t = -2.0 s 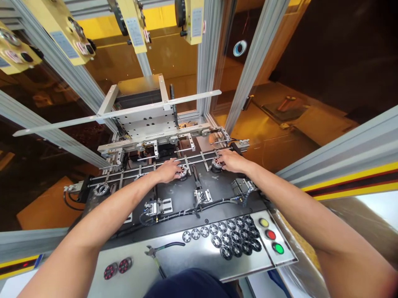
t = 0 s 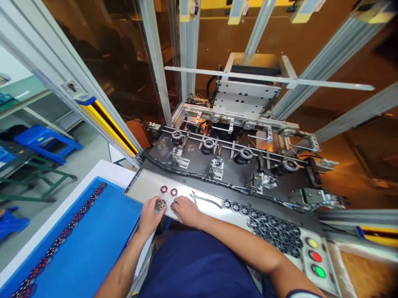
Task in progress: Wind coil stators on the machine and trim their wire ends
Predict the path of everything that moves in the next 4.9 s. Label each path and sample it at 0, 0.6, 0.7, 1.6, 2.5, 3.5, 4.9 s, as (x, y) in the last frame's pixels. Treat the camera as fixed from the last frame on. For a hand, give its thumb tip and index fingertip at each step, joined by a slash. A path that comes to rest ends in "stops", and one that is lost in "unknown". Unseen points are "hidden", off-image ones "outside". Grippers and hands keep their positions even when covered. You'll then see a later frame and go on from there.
unwound black stator core: (226, 204) (226, 204) (226, 204) (193, 205) (196, 201) (188, 208) (174, 137)
left hand: (163, 206)/(160, 200) (174, 208)/(174, 202) (189, 209)/(191, 207) (186, 202)/(200, 192) (193, 208)/(190, 195) (169, 220)/(180, 193) (156, 193)/(148, 187)
right hand: (169, 213)/(170, 209) (231, 212)/(226, 206) (229, 210)/(223, 204) (196, 211)/(184, 199) (202, 209)/(198, 193) (194, 202)/(185, 207) (172, 138)/(173, 135)

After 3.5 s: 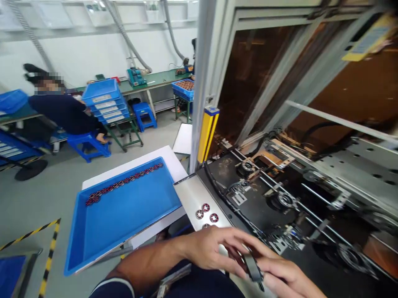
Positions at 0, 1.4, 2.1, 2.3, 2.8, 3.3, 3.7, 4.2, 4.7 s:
unwound black stator core: (252, 267) (244, 164) stops
unwound black stator core: outside outside outside outside outside outside outside outside (289, 289)
left hand: (242, 269)/(252, 243) (200, 205)/(196, 193) (194, 194)/(195, 192) (211, 175)/(212, 172) (244, 176)/(250, 168) (249, 173)/(252, 167) (283, 203)/(286, 177) (272, 291)/(272, 276) outside/(307, 286)
right hand: (264, 267)/(247, 260) (242, 165)/(244, 163) (255, 176)/(244, 167) (259, 174)/(249, 159) outside outside outside outside outside

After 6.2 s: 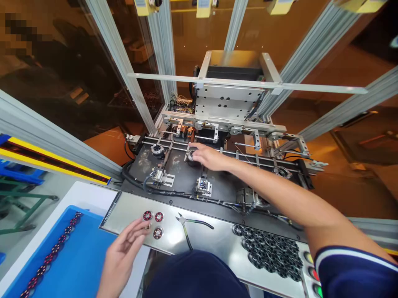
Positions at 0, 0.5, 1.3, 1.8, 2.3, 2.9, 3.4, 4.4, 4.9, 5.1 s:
unwound black stator core: (255, 258) (255, 258) (255, 258) (255, 258) (255, 258) (243, 262) (199, 286) (204, 295) (239, 164) (237, 164)
left hand: (143, 236)/(143, 220) (148, 231)/(148, 221) (154, 231)/(154, 219) (163, 224)/(165, 213) (193, 246)/(193, 228) (219, 278)/(215, 256) (191, 288)/(199, 263) outside/(201, 261) (179, 245)/(177, 228) (179, 243)/(177, 226)
right hand: (193, 161)/(194, 168) (191, 159)/(190, 156) (192, 159)/(192, 157) (210, 158)/(194, 150) (274, 280)/(268, 265) (240, 268)/(239, 266) outside outside (240, 162)/(239, 168) (239, 164)/(238, 169)

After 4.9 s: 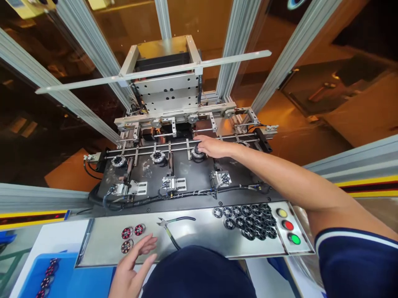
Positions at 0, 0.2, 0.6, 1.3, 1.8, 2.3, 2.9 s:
unwound black stator core: (229, 223) (229, 223) (229, 223) (229, 223) (229, 223) (227, 233) (164, 277)
left hand: (152, 255)/(151, 236) (153, 252)/(152, 234) (156, 248)/(154, 232) (153, 252)/(152, 235) (164, 261)/(164, 242) (190, 259)/(190, 242) (153, 283)/(168, 249)
right hand: (199, 150)/(201, 155) (200, 152)/(201, 157) (198, 152)/(201, 156) (211, 154)/(197, 153) (224, 163)/(210, 152) (228, 241)/(223, 235) (164, 294)/(155, 281)

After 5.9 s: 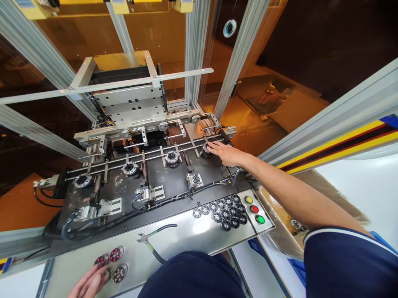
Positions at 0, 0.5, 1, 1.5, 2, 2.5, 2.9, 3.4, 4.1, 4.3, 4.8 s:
right hand: (225, 159)/(207, 150) (205, 155)/(187, 151) (189, 159)/(171, 162) (150, 168)/(131, 170) (148, 171)/(129, 174) (147, 170)/(130, 174) (132, 170)/(116, 171) (245, 228)/(254, 214) (256, 232)/(261, 220) (258, 230)/(257, 220) (253, 218)/(253, 208)

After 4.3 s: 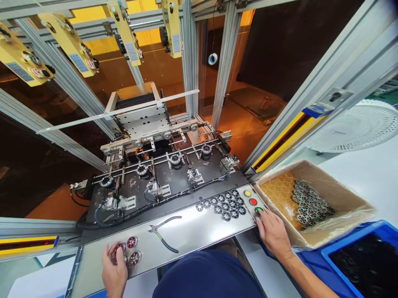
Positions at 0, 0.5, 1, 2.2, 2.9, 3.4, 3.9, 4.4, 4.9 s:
left hand: (120, 247)/(109, 242) (121, 246)/(110, 242) (121, 247)/(115, 242) stops
right hand: (257, 220)/(255, 210) (252, 210)/(251, 201) stops

